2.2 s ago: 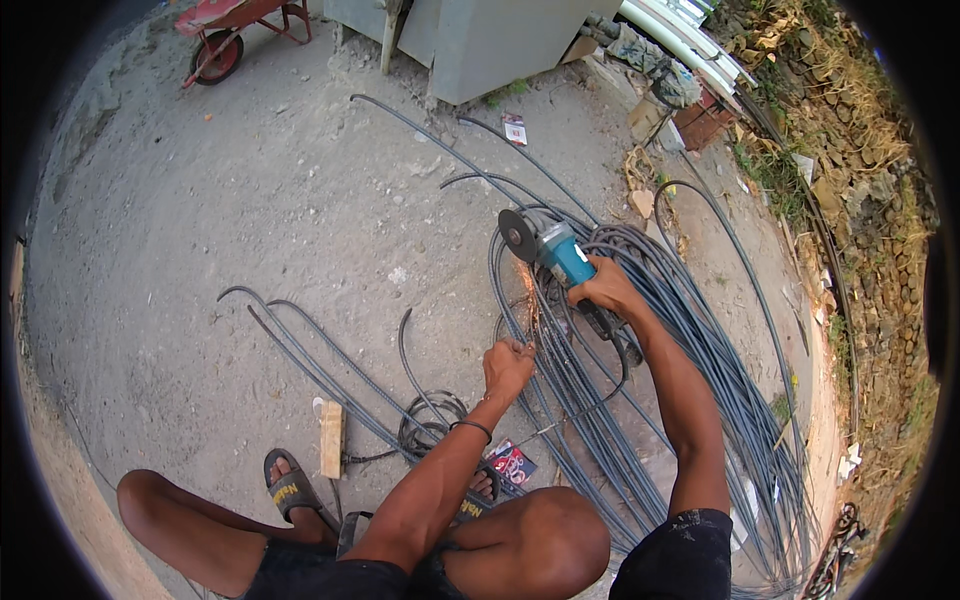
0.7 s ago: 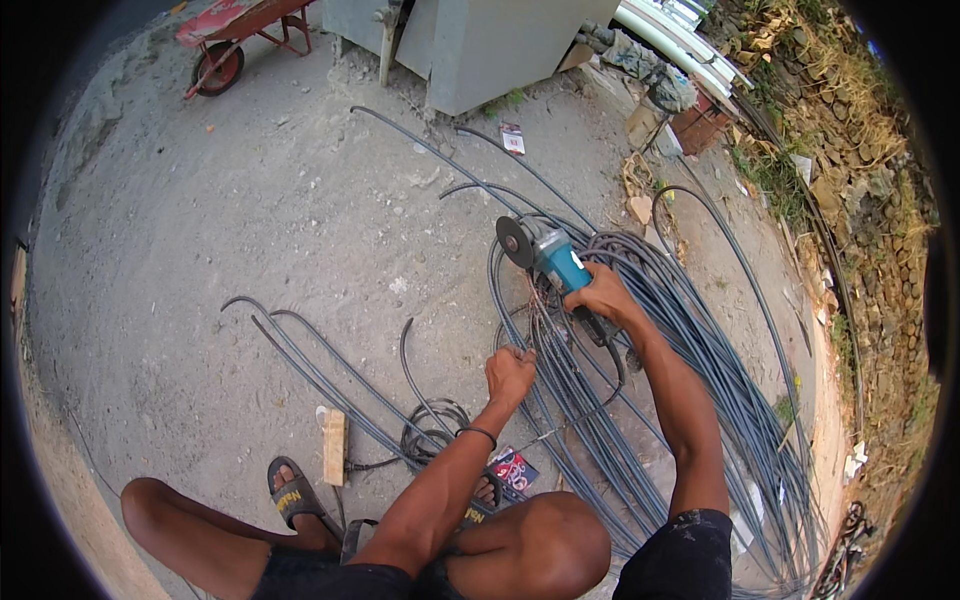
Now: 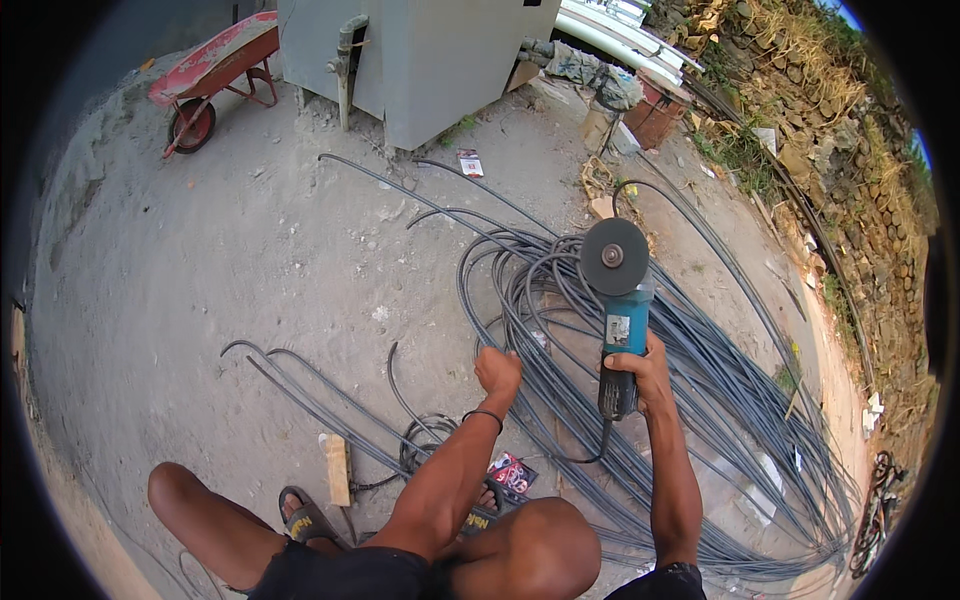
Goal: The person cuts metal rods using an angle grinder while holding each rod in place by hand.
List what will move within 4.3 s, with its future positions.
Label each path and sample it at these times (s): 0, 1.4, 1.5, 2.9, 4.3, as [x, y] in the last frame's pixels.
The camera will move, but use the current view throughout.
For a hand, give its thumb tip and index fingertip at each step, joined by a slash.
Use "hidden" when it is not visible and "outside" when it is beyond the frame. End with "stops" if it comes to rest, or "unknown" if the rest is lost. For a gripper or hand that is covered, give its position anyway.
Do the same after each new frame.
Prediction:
teal angle grinder: [624, 315] [581, 333] [577, 334] [513, 318] [515, 317]
long curved steel rod: [507, 372] [518, 417] stops
left hand: [512, 351]/[504, 362] [510, 395]/[514, 407] stops
right hand: [609, 360]/[614, 336] [584, 385]/[587, 355] [582, 381]/[583, 352] [531, 356]/[536, 333] [531, 358]/[536, 334]

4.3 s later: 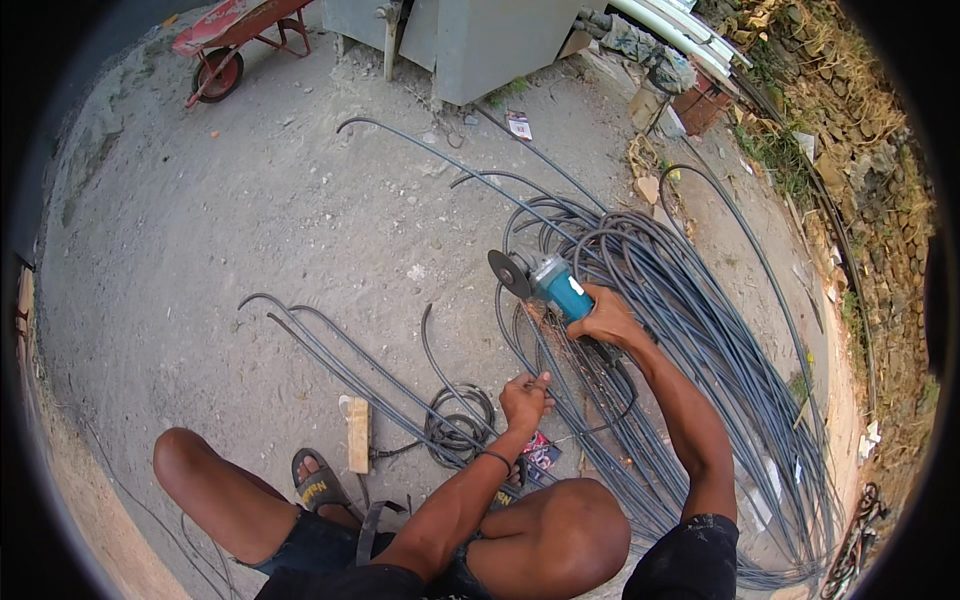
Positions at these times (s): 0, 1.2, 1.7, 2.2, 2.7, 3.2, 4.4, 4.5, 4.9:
teal angle grinder: [559, 288] [559, 288] [559, 288] [558, 288] [559, 289] [561, 288] [661, 331] [657, 334] [655, 364]
long curved steel rod: [545, 388] [544, 388] [544, 387] [544, 387] [544, 387] [544, 386] [500, 404] [501, 399] [435, 409]
left hand: [547, 371]/[543, 387] [547, 370]/[544, 387] [547, 369]/[545, 386] [547, 369]/[545, 387] [547, 369]/[545, 386] [548, 370]/[545, 386] [518, 403]/[516, 418] [529, 402]/[525, 415] [531, 305]/[537, 314]

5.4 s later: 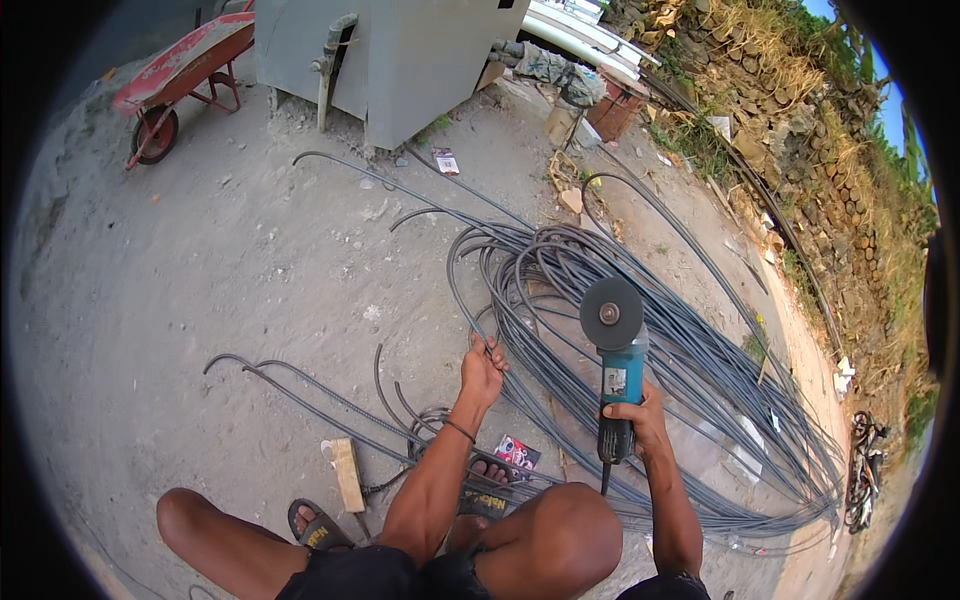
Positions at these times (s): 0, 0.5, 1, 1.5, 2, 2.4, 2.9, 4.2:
teal angle grinder: [621, 372] [573, 298] [532, 267] [517, 253] [497, 260] [495, 254] [482, 252] [482, 251]
long curved steel rod: [489, 351] [478, 361] [501, 389] [503, 393] [499, 393] [492, 376] stops
left hand: [468, 336]/[489, 350] [471, 356]/[485, 361] [506, 385]/[511, 392] [502, 390]/[507, 403] [505, 395]/[508, 402] [491, 379]/[502, 385] stops
right hand: [607, 412]/[612, 389] [577, 336]/[575, 313] [544, 302]/[538, 283] [527, 288]/[522, 270] [514, 298]/[514, 277] [513, 291]/[511, 272] [503, 286]/[502, 267] [502, 285]/[504, 268]

